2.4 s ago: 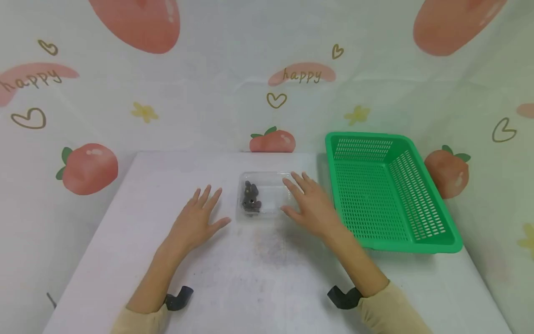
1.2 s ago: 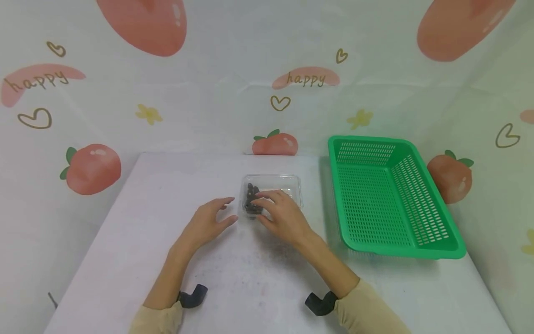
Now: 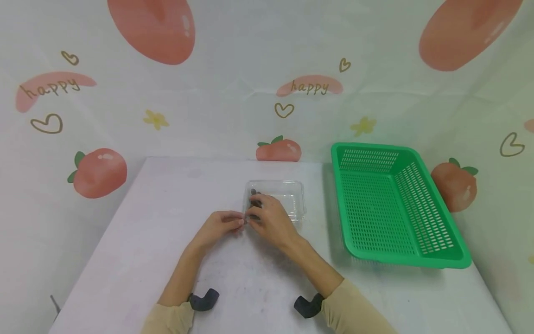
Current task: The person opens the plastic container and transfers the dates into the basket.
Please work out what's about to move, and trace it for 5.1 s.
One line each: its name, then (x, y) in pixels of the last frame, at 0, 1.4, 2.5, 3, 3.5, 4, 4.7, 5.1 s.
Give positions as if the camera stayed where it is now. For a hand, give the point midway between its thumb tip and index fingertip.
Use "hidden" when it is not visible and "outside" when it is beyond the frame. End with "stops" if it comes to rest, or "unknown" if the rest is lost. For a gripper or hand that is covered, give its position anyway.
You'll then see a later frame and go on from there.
right hand: (246, 219) (244, 219) (244, 209) (245, 202) (248, 182) (258, 172) (297, 153) (303, 159)

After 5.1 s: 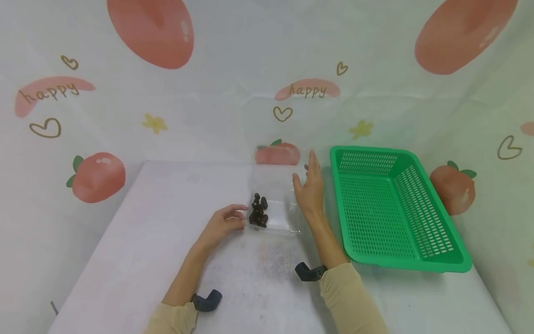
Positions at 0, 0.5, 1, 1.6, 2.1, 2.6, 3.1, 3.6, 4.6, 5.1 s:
dark brown date: hidden hidden hidden hidden hidden hidden hidden (256, 205) (255, 201) (274, 183)
right hand: (302, 162) (297, 172) (288, 181) (263, 196) (259, 203) (255, 208) (253, 208) (253, 210) (255, 201) (273, 184)

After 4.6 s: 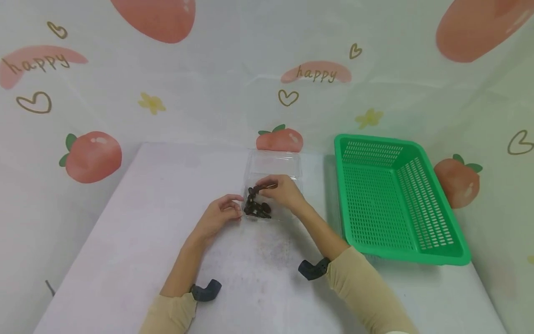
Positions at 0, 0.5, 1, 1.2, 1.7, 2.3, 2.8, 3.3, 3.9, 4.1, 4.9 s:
dark brown date: (256, 189) (277, 172) (303, 157) (312, 152) (335, 145) (348, 147) (349, 156) (347, 162) (347, 167) stops
right hand: (256, 189) (275, 173) (301, 158) (311, 153) (334, 145) (348, 147) (351, 156) (349, 162) (347, 166) (347, 166) (350, 156)

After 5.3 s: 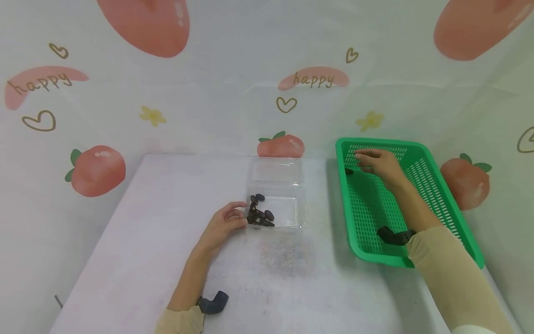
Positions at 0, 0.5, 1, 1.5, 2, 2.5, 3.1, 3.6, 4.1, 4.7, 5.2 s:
right hand: (357, 153) (352, 149) (335, 155) (316, 168) (299, 180) (280, 193) (272, 202) (268, 207) (268, 210) (268, 216) (268, 219)

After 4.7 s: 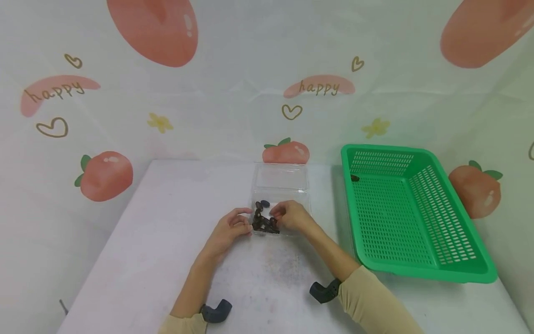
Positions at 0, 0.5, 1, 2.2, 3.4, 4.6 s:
dark brown date: (274, 222) (274, 221) (274, 220) (277, 209) (319, 187) (366, 167)
right hand: (273, 222) (273, 225) (270, 225) (272, 215) (316, 190) (367, 166)

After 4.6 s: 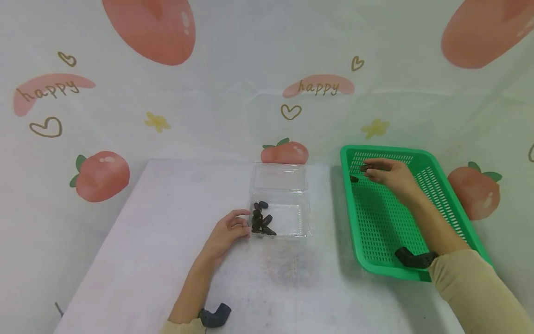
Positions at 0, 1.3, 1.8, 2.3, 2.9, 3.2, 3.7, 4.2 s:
dark brown date: (366, 168) (366, 179) stops
right hand: (366, 167) (371, 177) (371, 181) (375, 174) (369, 165) (362, 164) (348, 166) (308, 176)

